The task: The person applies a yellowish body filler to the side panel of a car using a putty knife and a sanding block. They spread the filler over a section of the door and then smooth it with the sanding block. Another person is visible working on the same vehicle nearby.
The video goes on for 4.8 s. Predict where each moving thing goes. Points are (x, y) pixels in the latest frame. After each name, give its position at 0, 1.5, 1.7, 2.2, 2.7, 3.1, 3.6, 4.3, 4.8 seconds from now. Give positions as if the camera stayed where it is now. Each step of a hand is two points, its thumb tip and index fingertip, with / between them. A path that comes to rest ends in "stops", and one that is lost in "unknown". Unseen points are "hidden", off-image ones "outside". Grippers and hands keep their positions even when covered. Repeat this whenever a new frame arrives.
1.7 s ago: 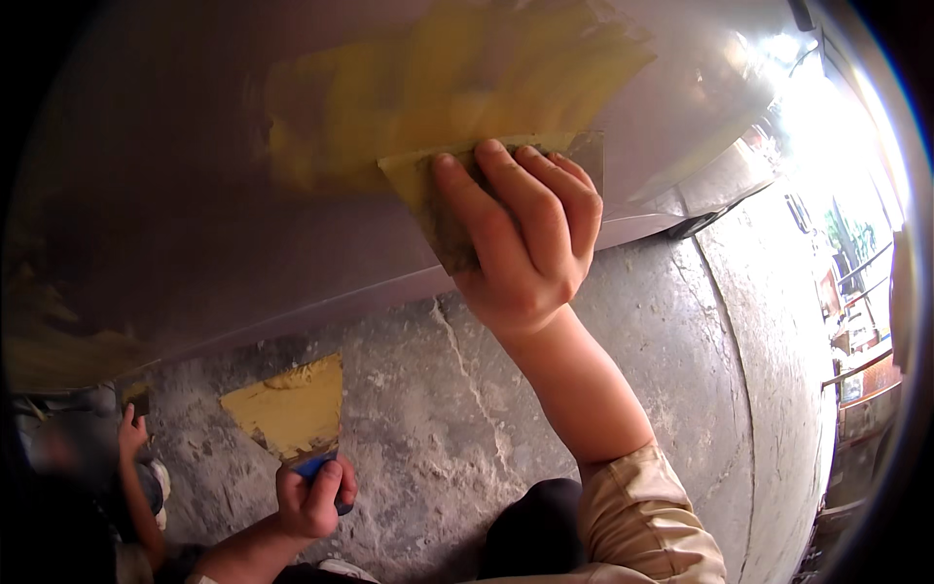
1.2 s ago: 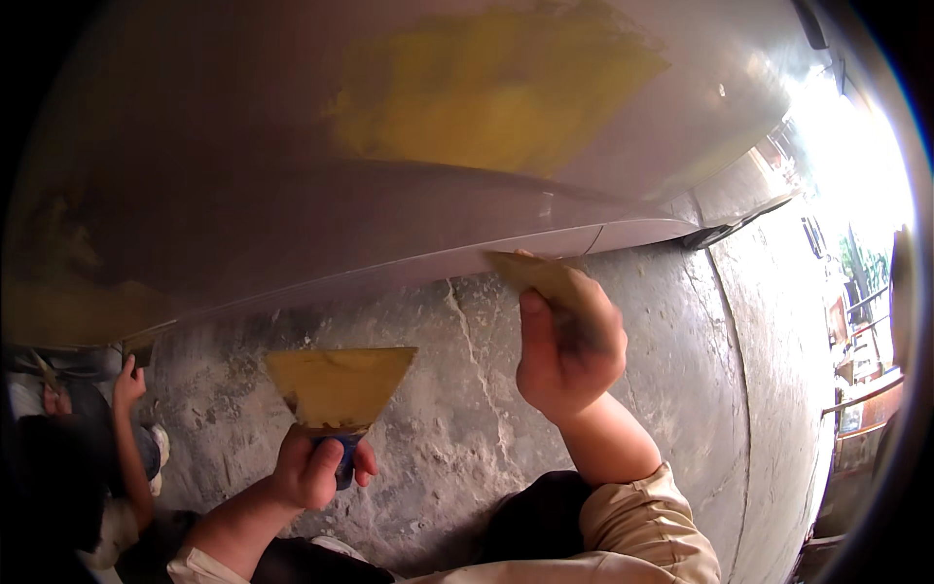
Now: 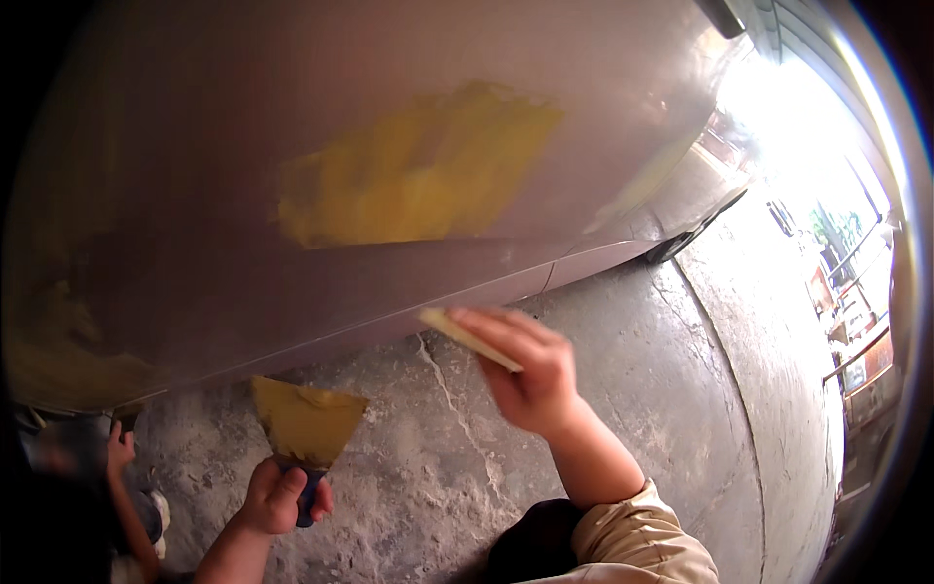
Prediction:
blue-handled putty knife: (308, 435) (351, 452) (323, 454) (330, 445) (326, 445) (347, 444) (351, 485) (350, 454) (272, 538)
flat rectangular filler spreader: (470, 339) (430, 410) (412, 432) (395, 167) (375, 264) (442, 363) (460, 468) (525, 387) (593, 329)
left hand: (295, 469)/(326, 472) (339, 483)/(358, 490) (312, 485)/(338, 488) (315, 481)/(343, 488) (313, 481)/(340, 488) (330, 489)/(348, 505) (343, 514)/(363, 512) (337, 485)/(370, 485) outside
right hand: (473, 351)/(461, 311) (418, 420)/(397, 393) (439, 440)/(395, 423) (453, 209)/(400, 120) (389, 293)/(352, 245) (422, 367)/(426, 336) (471, 459)/(442, 458) (530, 349)/(502, 365) (609, 282)/(584, 312)

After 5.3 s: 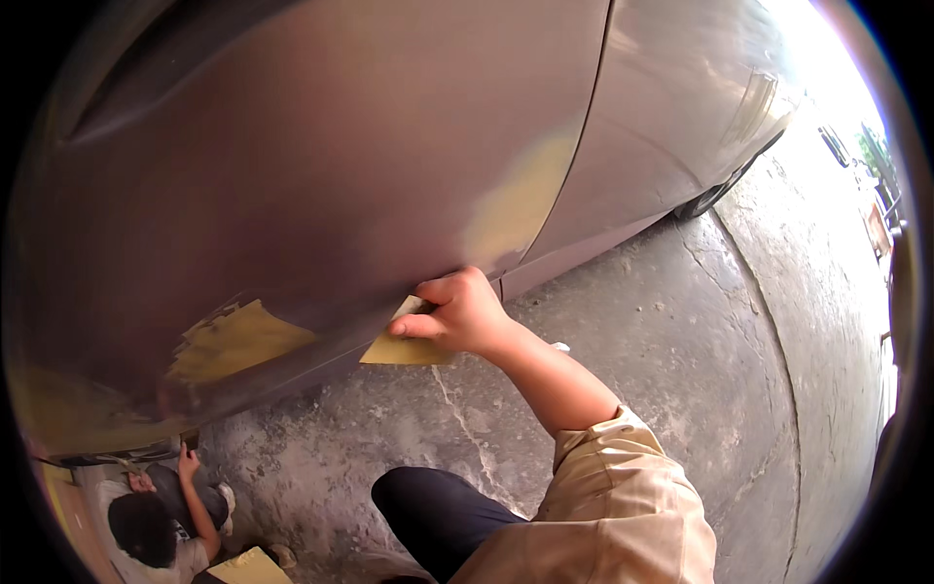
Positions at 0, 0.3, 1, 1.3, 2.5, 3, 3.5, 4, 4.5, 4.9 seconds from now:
blue-handled putty knife: (254, 571) (284, 536) (358, 497) (407, 487) (362, 420) (363, 415) (440, 408) (458, 391) (457, 384) (464, 376)
flat rectangular filler spreader: (407, 339) (408, 330) (416, 325) (408, 333) (492, 359) (488, 378) (513, 372) (526, 349) (534, 333) (535, 343)
left hand: outside (293, 554)/(337, 571) (351, 524)/(386, 512) (402, 516)/(432, 505) (379, 455)/(397, 425) (379, 448)/(397, 424) (430, 448)/(457, 444) (452, 427)/(469, 436) (451, 421)/(472, 421) (461, 418)/(481, 421)
right hand: (394, 336)/(437, 316) (393, 331)/(432, 303) (404, 331)/(442, 297) (396, 345)/(426, 308) (467, 302)/(471, 318) (495, 366)/(483, 365) (519, 382)/(506, 361) (534, 354)/(524, 334) (543, 331)/(535, 313) (537, 343)/(534, 316)

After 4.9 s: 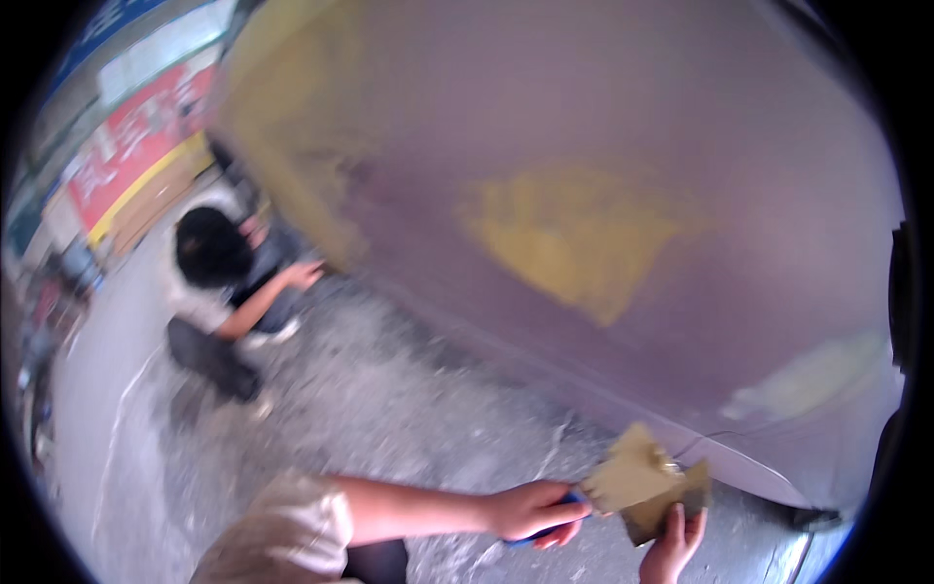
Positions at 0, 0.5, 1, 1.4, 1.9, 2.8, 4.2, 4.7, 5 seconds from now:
blue-handled putty knife: (625, 476) (563, 471) (573, 448) (564, 454) (565, 445) (557, 439) (547, 455) (548, 466) (546, 465)
flat rectangular filler spreader: (668, 508) (655, 496) (675, 508) (630, 497) (623, 488) (635, 502) (764, 378) (703, 420) (728, 442)
left hand: (585, 506)/(588, 524) (548, 516)/(563, 508) (572, 504)/(556, 521) (566, 519)/(564, 528) (569, 521)/(566, 531) (556, 496)/(548, 506) (544, 508)/(534, 520) (547, 516)/(528, 533) (542, 512)/(527, 532)
right hand: (673, 509)/(686, 487) (659, 502)/(670, 486) (668, 526)/(684, 505) (612, 524)/(623, 497) (601, 523)/(610, 486) (634, 519)/(644, 487) (753, 399)/(766, 362) (693, 437)/(698, 405) (715, 463)/(726, 433)

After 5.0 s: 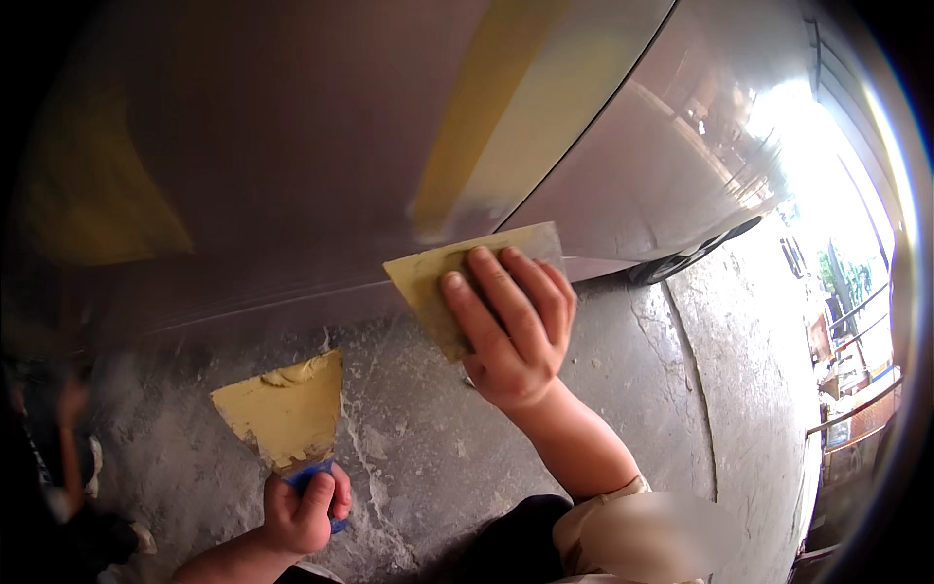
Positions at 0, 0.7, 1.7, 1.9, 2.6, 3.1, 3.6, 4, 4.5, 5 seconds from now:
blue-handled putty knife: (290, 422) (295, 412) (320, 436) (308, 446) (319, 440) (278, 422) (251, 394) (296, 416) (298, 412) (307, 399)
flat rectangular filler spreader: (467, 283) (531, 112) (457, 260) (431, 316) (407, 415) (348, 408) (454, 360) (680, 113) (610, 55) (569, 126)
left hand: (327, 473)/(338, 497) (317, 462)/(336, 487) (345, 490)/(361, 510) (326, 497)/(356, 496) (306, 485)/(333, 483) (310, 462)/(329, 456) (253, 445)/(281, 442) (295, 464)/(315, 451) (296, 455)/(316, 449) (303, 440)/(329, 446)
right hand: (468, 314)/(454, 274) (571, 163)/(542, 84) (454, 277)/(440, 245) (447, 324)/(429, 304) (421, 416)/(389, 400) (371, 439)/(330, 400) (461, 373)/(440, 351) (716, 167)/(713, 95) (652, 119)/(627, 36) (590, 169)/(579, 102)

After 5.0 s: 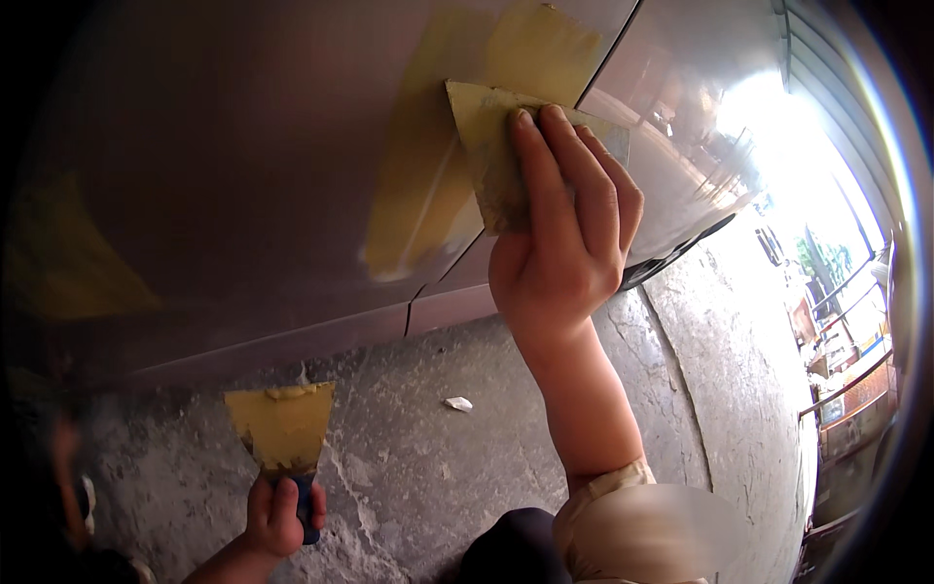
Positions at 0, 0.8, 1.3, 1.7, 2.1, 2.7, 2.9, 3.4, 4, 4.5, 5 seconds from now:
blue-handled putty knife: (285, 435) (287, 444) (287, 450) (286, 454) (284, 459) (313, 460) (315, 454) (294, 460) (298, 478) (301, 471) (307, 464)
flat rectangular filler spreader: (522, 152) (455, 254) (438, 283) (428, 295) (411, 336) (536, 157) outside (375, 228) (386, 314) (555, 41) (462, 155)
right hand: (548, 195)/(532, 126) (469, 276)/(453, 230) (443, 303)/(426, 266) (424, 311)/(413, 283) (416, 353)/(402, 331) (584, 186)/(578, 113) (550, 59)/outside (402, 259)/(358, 200) (386, 330)/(361, 304) (619, 123)/(586, 13) (499, 196)/(458, 118)

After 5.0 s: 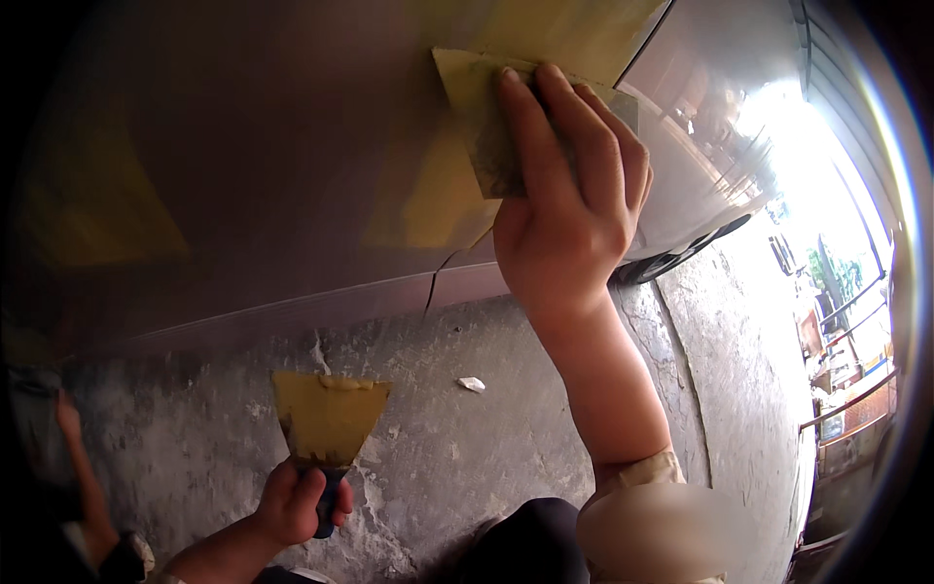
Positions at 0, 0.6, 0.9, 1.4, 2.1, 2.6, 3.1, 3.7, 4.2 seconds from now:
blue-handled putty knife: (327, 429) (327, 434) (327, 439) (317, 449) (276, 449) (314, 437) (310, 428) (306, 430) (306, 436)
flat rectangular filler spreader: (518, 121) (441, 256) (438, 268) (406, 463) (413, 407) outside (575, 66) (487, 219) (457, 254)
left hand: (315, 469)/(344, 475) (318, 479)/(342, 490) (315, 484)/(343, 491) (314, 488)/(338, 488) (273, 493)/(305, 473) (303, 478)/(330, 473) (301, 466)/(329, 461) (305, 468)/(324, 461) (304, 474)/(326, 469)
right hand: (548, 163)/(519, 87) (436, 271)/(421, 238) (432, 282)/(416, 252) (405, 448)/(372, 443) (456, 411)/(419, 386) (689, 48)/outside (604, 106)/(608, 35) (501, 246)/(496, 191) (456, 264)/(451, 230)

